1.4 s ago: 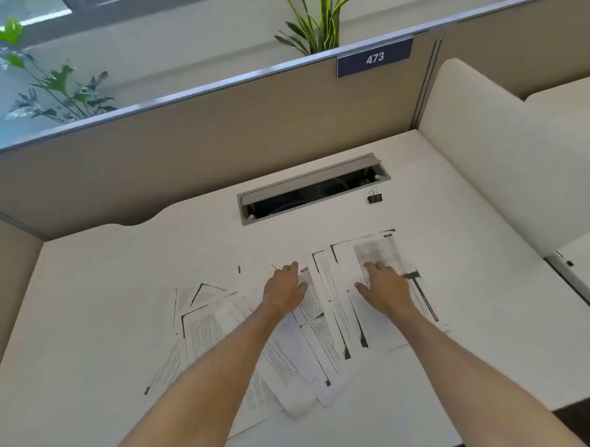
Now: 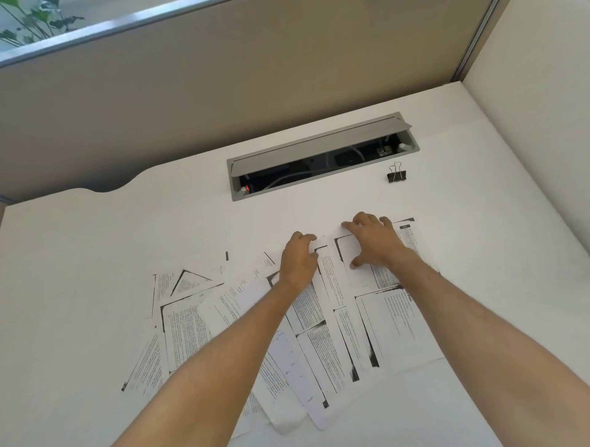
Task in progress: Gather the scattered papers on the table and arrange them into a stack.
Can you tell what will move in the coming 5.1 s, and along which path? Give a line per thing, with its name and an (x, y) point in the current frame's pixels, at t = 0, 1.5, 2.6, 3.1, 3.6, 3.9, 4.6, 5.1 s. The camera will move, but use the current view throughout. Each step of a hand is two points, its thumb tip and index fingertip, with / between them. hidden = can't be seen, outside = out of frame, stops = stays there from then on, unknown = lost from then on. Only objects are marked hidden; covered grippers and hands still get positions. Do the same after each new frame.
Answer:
stack of printed papers: (389, 290) (389, 310) (384, 320) (379, 322) (351, 322) (342, 328) (342, 326) (333, 336)
pale lilac handwritten sheet: (290, 359) (290, 359) (290, 359) (290, 359) (290, 359) (290, 359) (281, 333) (275, 333)
left hand: (311, 251)/(312, 233) (319, 267)/(320, 249) (292, 303)/(261, 276) (288, 301)/(281, 282) (301, 300)/(285, 273) (279, 310)/(290, 290) (266, 315)/(238, 294) (255, 302)/(241, 291)
right hand: (351, 266)/(345, 223) (397, 264)/(390, 248) (381, 271)/(378, 260) (379, 272)/(374, 261) (363, 277)/(355, 254) (358, 276)/(355, 250) (352, 279)/(346, 266) (342, 290)/(337, 267)

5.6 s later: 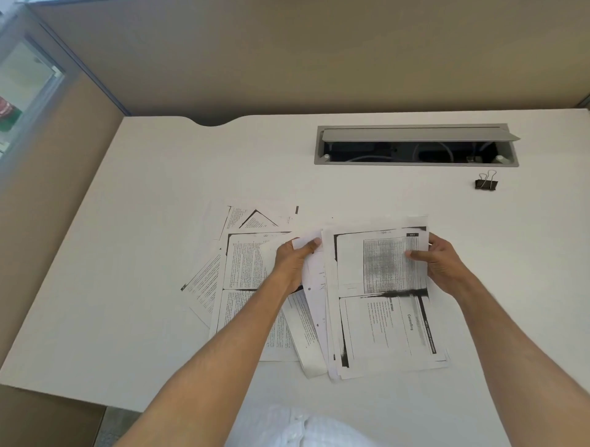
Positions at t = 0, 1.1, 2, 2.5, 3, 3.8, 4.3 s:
stack of printed papers: (382, 295) (368, 299) (357, 298) (349, 292) (352, 291) (351, 286) (349, 285)
printed text sheet: (302, 321) (298, 296) (294, 290) (290, 287) hidden hidden hidden
left hand: (321, 243)/(319, 240) (285, 267)/(257, 244) (296, 251)/(292, 241) (302, 242)/(305, 237) (282, 237)/(294, 241) (286, 250)/(292, 243) (291, 251)/(293, 244)
right hand: (401, 254)/(400, 238) (385, 259)/(381, 246) (379, 256)/(370, 242) (371, 251)/(367, 233) (380, 254)/(377, 237) stops

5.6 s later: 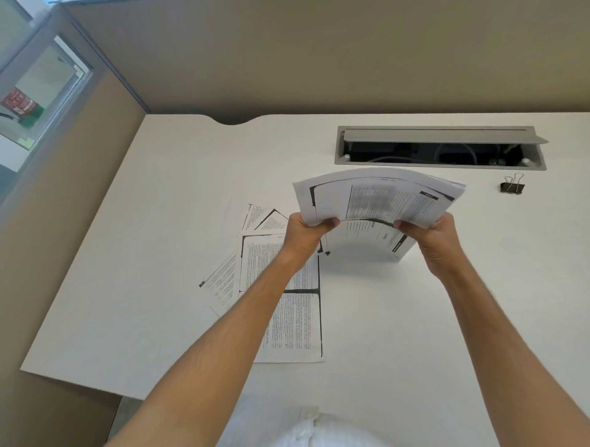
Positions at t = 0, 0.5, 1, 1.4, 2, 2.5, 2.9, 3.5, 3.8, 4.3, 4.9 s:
stack of printed papers: (373, 214) (372, 229) (337, 285) (334, 289) (332, 289) (315, 291) (307, 288) (314, 280) (319, 278) stops
densely printed two-page sheet: (288, 295) (288, 295) (242, 284) (236, 281) (227, 280) (206, 297) hidden hidden hidden hidden hidden
printed sheet with handwritten notes: (223, 279) (223, 279) (223, 279) (223, 279) (223, 279) (223, 279) (223, 279) (223, 279) (223, 279) (255, 281) (254, 287)
left hand: (337, 222)/(334, 210) (280, 230)/(269, 223) (263, 257)/(239, 227) (264, 258)/(244, 229) (261, 256)/(252, 241) (263, 277)/(265, 268) (276, 280)/(278, 271) (280, 276)/(283, 259) (269, 237)/(279, 243) (272, 245)/(248, 222) (278, 249)/(254, 230)
right hand: (393, 223)/(395, 207) (396, 227)/(395, 220) (359, 282)/(359, 276) (356, 284)/(356, 280) (354, 284)/(353, 279) (339, 289)/(337, 278) (326, 290)/(339, 271) (332, 286)/(342, 264) (344, 283)/(346, 267) (345, 279)/(347, 265) (343, 275)/(345, 264)

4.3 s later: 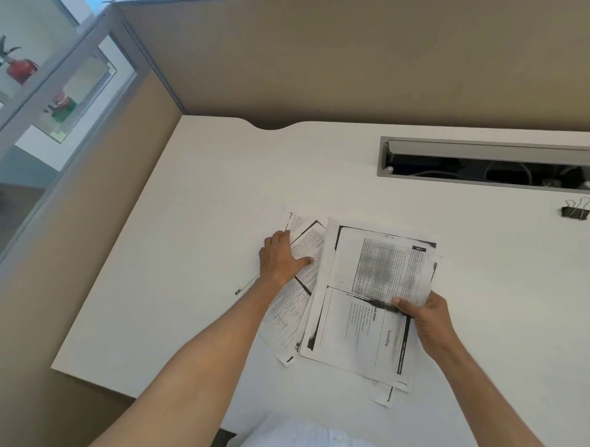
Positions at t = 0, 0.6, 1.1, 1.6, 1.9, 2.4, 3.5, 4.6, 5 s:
stack of printed papers: (371, 299) (367, 299) (366, 302) (353, 301) (345, 297) (350, 283) (364, 290) (365, 227) (370, 226)
printed sheet with handwritten notes: (293, 295) (291, 300) (288, 298) (273, 312) (266, 327) hidden hidden hidden hidden
printed worksheet: hidden hidden hidden (293, 240) (293, 240) (293, 240) (292, 272) (315, 285) (315, 285)
left hand: (313, 258)/(287, 232) (317, 262)/(292, 240) (303, 262)/(283, 238) (301, 276)/(299, 277) (314, 284)/(314, 277) (322, 278)/(328, 266) (289, 255)/(263, 250) (330, 233)/(328, 213) (340, 236)/(335, 214)
right hand: (393, 301)/(396, 286) (389, 296)/(391, 284) (389, 299)/(390, 288) (378, 305)/(379, 291) (371, 304)/(374, 289) (397, 278)/(412, 261) (394, 286)/(392, 274) (386, 237)/(397, 214) (386, 240)/(396, 217)

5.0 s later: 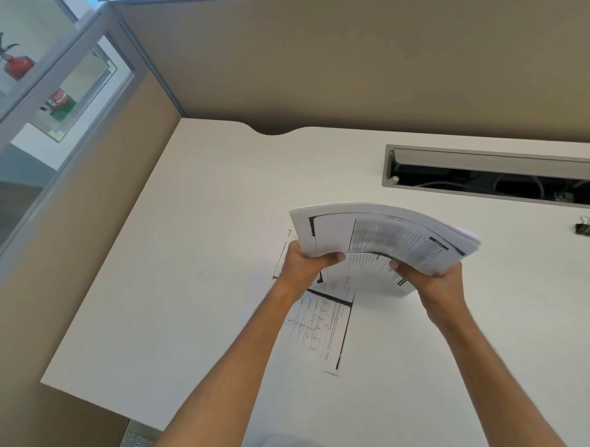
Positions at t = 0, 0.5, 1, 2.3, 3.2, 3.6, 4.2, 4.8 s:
stack of printed papers: (376, 247) (380, 294) (363, 310) (358, 313) (341, 321) (385, 282) (410, 281) (434, 246)
printed worksheet: (318, 309) (318, 309) (287, 285) (281, 311) hidden hidden hidden hidden
left hand: (343, 255)/(339, 233) (289, 229)/(283, 221) (298, 248)/(276, 218) (268, 263)/(255, 254) (315, 303)/(313, 289) (343, 275)/(346, 256) (383, 282)/(375, 260) (395, 263)/(397, 261)
right hand: (393, 262)/(404, 240) (403, 280)/(405, 279) (385, 297)/(385, 296) (381, 301)/(382, 299) (367, 311)/(385, 281) (428, 286)/(433, 263) (439, 298)/(449, 287) (492, 306)/(490, 284)

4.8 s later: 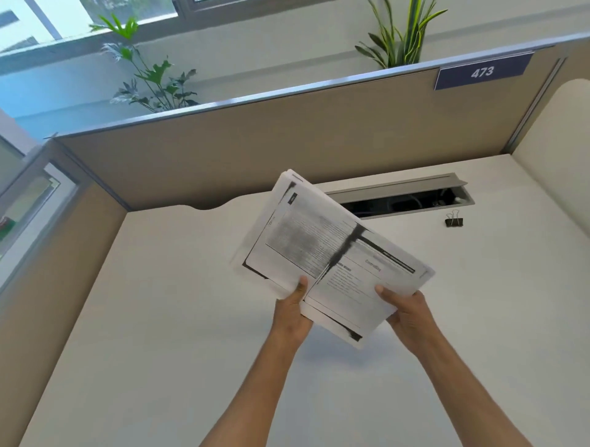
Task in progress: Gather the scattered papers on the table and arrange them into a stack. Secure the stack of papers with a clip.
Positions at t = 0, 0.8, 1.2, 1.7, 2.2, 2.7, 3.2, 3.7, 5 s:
stack of printed papers: (332, 258) (337, 264) (340, 268) (344, 290) (344, 306) (354, 305) (388, 291) (415, 275) (416, 273)
black binder clip: (454, 221) (454, 221) (454, 221) (454, 221) (454, 221) (454, 221) (453, 220) (454, 222) (384, 234)
left hand: (309, 279)/(316, 279) (285, 261)/(286, 255) (297, 279)/(294, 268) (301, 291)/(302, 290) (294, 297)/(299, 298) (308, 286)/(310, 284) (342, 263)/(345, 262) (369, 247)/(373, 246) (371, 246)/(375, 244)
right hand: (376, 288)/(374, 274) (385, 268)/(383, 263) (379, 278)/(378, 265) (385, 281)/(384, 276) (381, 297)/(380, 294) (414, 267)/(419, 276) (461, 216)/(462, 210) (455, 210)/(454, 210) (388, 227)/(387, 227)

